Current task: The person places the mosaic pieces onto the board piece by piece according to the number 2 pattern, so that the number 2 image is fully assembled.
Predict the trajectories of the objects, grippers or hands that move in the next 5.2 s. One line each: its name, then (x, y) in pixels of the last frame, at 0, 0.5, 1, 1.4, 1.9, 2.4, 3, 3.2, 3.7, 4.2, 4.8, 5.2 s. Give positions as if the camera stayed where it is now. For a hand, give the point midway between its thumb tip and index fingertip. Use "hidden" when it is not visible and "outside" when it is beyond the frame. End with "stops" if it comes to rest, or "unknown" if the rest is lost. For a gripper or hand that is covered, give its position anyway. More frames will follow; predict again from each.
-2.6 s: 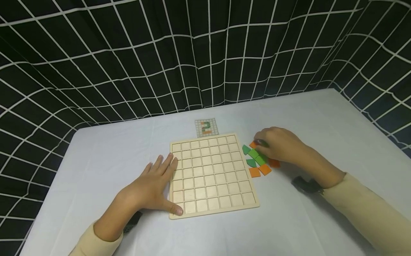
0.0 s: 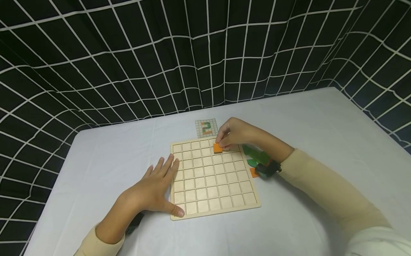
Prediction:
orange square tile: (218, 148) (206, 150) (196, 152) stops
light green square tile: (268, 145) (268, 145) (268, 145) (268, 145) (266, 145) (265, 144) (259, 143) (256, 143) (247, 138) (242, 139) (231, 142) (221, 145)
right hand: (224, 146) (211, 148) (201, 151) (202, 156) (237, 151) (274, 146) (264, 141) (262, 140) (253, 135) (248, 136) (237, 140) (227, 142)

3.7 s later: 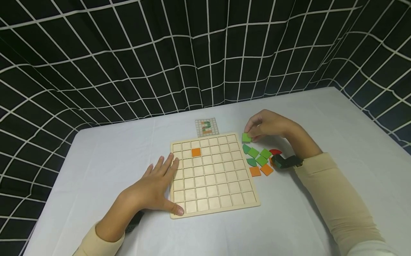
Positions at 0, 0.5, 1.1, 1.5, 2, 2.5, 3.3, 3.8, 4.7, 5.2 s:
light green square tile: (247, 137) (242, 138) (231, 141) (221, 144) (212, 146) (206, 148) stops
right hand: (252, 135) (247, 135) (236, 139) (226, 142) (217, 144) (211, 145) (220, 161) (263, 148) (250, 149) (253, 152)

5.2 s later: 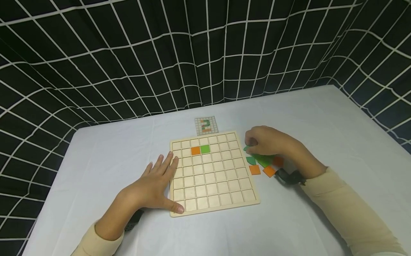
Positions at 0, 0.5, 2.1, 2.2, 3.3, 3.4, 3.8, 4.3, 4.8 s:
dark green quarter-circle tile: (247, 149) (252, 146) (232, 142) (230, 142) (212, 145) stops
right hand: (253, 150) (255, 146) (237, 141) (236, 141) (219, 145) (219, 145) (218, 149) (236, 156) (264, 158)

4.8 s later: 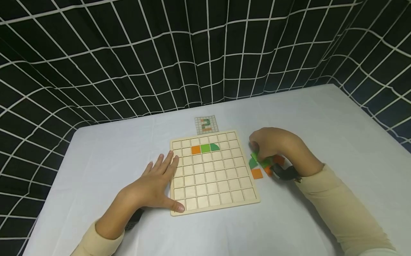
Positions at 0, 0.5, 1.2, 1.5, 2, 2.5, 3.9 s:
light green square tile: (255, 156) (249, 153) (246, 149) (239, 148) (231, 152) (222, 153) (217, 156)
right hand: (264, 157) (256, 153) (250, 147) (244, 146) (236, 150) (227, 151) (222, 154)

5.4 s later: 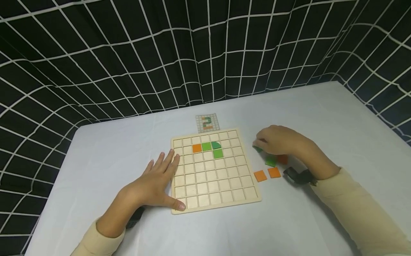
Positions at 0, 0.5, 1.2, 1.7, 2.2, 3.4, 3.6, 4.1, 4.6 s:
dark green quarter-circle tile: (258, 148) (259, 146) (254, 151) (253, 151) (238, 156) (219, 164) stops
right hand: (262, 149) (261, 152) (259, 149) (258, 148) (244, 154) (223, 163) (223, 165) (224, 167) (234, 183)

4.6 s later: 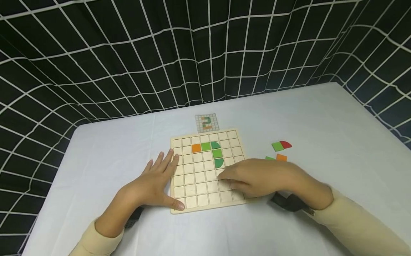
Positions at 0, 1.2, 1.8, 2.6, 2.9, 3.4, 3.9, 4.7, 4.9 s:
light green square tile: (277, 146) (260, 149) (253, 153) (231, 154) (220, 158) (209, 159) (207, 165) stops
right hand: (234, 183) (265, 150) (257, 152) (236, 153) (225, 157) (214, 159) (215, 165) (268, 143) (294, 143)

